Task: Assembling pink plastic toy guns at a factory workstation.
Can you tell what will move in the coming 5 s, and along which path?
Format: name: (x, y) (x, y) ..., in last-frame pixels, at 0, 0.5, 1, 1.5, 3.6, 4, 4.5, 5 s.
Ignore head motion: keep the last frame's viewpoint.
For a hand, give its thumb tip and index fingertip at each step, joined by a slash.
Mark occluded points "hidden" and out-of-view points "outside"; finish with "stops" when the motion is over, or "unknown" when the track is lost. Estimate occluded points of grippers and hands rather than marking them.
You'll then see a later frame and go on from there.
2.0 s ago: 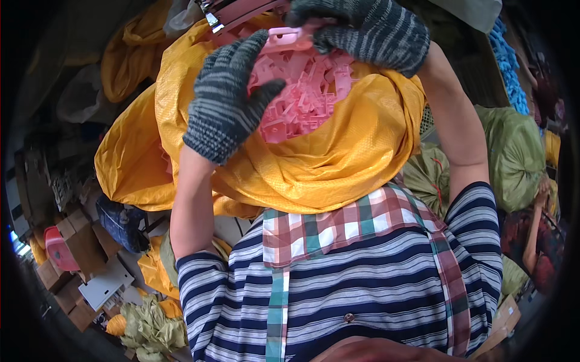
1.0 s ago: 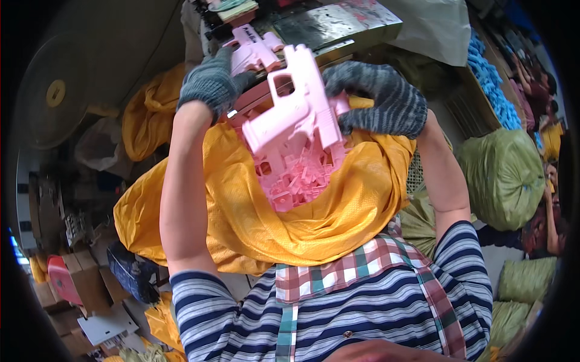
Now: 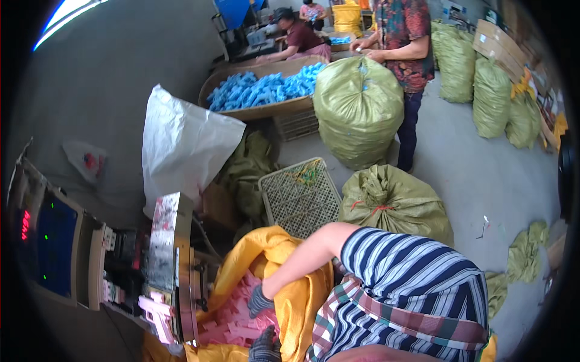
pink toy gun shell: hidden hidden (219, 332) (182, 300) (157, 313) (154, 310) hidden hidden
pink toy gun shell: hidden hidden hidden hidden (173, 331) (167, 324) (152, 316) (150, 312)
left hand: (276, 342)/(262, 326) (229, 328)/(230, 327) (231, 348)/(207, 337) (165, 319)/(142, 313) (185, 332)/(156, 327) (169, 328)/(148, 320) outside (280, 337)/(264, 325)
right hand: (272, 315)/(260, 316) (247, 302)/(243, 301) (237, 328)/(212, 323) (205, 285)/(182, 275) (205, 298)/(185, 291) (200, 292)/(179, 282) (167, 290)/(149, 287) (242, 271)/(235, 257)

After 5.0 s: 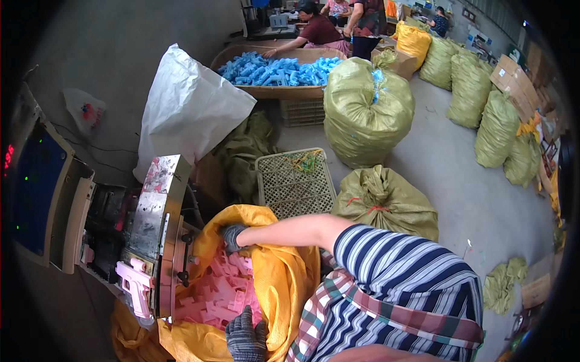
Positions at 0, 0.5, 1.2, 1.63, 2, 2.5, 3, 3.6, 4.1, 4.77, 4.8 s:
pink toy gun shell: hidden hidden (196, 302) (169, 283) (141, 279) (144, 301) (144, 301) (144, 301) (144, 301) outside outside
pink toy gun shell: hidden hidden hidden hidden hidden hidden hidden (255, 286) (182, 302) (141, 286) (140, 281)
left hand: (263, 323)/(248, 308) (247, 322)/(226, 310) (190, 318)/(191, 313) (142, 289)/(124, 280) outside (270, 320)/(252, 304) (287, 327)/(280, 313) (271, 323)/(258, 307) (182, 308)/(174, 302) (169, 360)/(141, 361) outside
right hand: (229, 250)/(224, 235) (232, 271)/(231, 271) (222, 300)/(197, 298) (198, 272)/(171, 259) (156, 262)/(136, 262) (240, 271)/(225, 270) (239, 281)/(227, 282) (269, 282)/(256, 277) (200, 285)/(175, 291) (162, 260)/(140, 257) (158, 260)/(138, 257)

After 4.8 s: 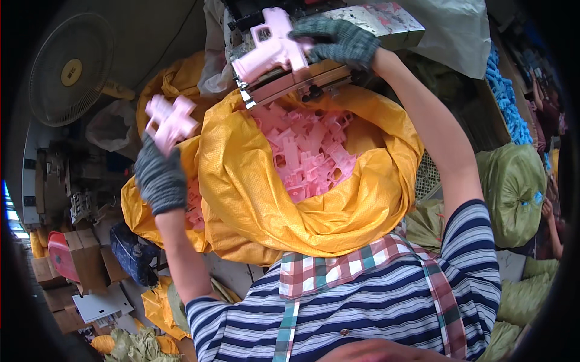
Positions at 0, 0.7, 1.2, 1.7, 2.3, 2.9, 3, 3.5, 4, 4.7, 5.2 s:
pink toy gun shell: (274, 47) (244, 76) (244, 76) (275, 39) hidden hidden hidden hidden hidden hidden hidden
pink toy gun shell: hidden hidden (309, 119) (318, 70) (251, 71) (251, 71) (251, 71) (251, 71) (218, 75) hidden hidden
pink toy gun shell: hidden hidden hidden hidden hidden (328, 120) (316, 113) (317, 80) (299, 55) (259, 66) (259, 66)
left hand: (181, 145)/(152, 124) (285, 164)/(279, 122) (290, 127)/(289, 97) (264, 64)/(253, 35) (222, 159)/(202, 127) (313, 166)/(306, 137) (301, 139)/(292, 119) (242, 60)/(236, 47) (207, 117)/(183, 93) (320, 193)/(324, 167) (306, 185)/(308, 159)
right hand: (317, 53)/(300, 30) (331, 150)/(323, 142) (336, 134)/(321, 97) (355, 96)/(351, 58) (321, 82)/(315, 72) (344, 141)/(332, 118) (335, 131)/(320, 95) (356, 96)/(348, 68) (324, 73)/(312, 45) (326, 130)/(321, 121) (360, 150)/(350, 135)

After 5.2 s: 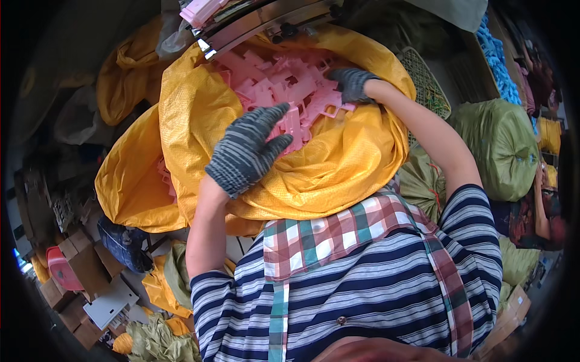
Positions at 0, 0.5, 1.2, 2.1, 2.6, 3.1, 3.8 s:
pink toy gun shell: (203, 10) (203, 10) outside hidden hidden hidden hidden
pink toy gun shell: (324, 100) (276, 68) outside (205, 3) (205, 3) outside hidden
pink toy gun shell: hidden hidden hidden (290, 87) (256, 40) (286, 11) outside
left hand: (284, 141)/(284, 110) (282, 102)/(283, 74) (210, 13)/outside (278, 136)/(277, 95) (215, 59)/(223, 50) (226, 2)/outside (161, 123)/(127, 95)
right hand: (343, 96)/(330, 81) (324, 52)/(302, 5) (329, 23)/outside (309, 105)/(304, 83) (335, 41)/outside (347, 40)/outside outside

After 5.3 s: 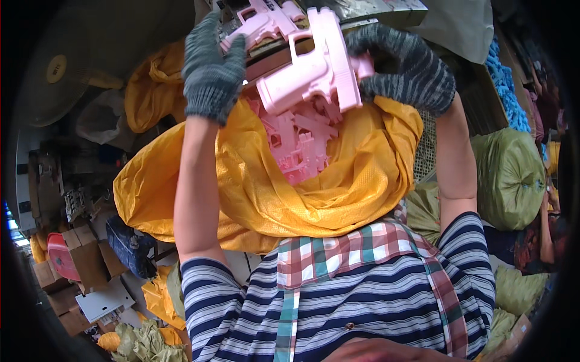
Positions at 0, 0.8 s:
pink toy gun shell: (319, 68) (259, 26)
left hand: (242, 35)/(216, 14) (164, 156)/(135, 135)
right hand: (365, 81)/(349, 45) (300, 14)/outside

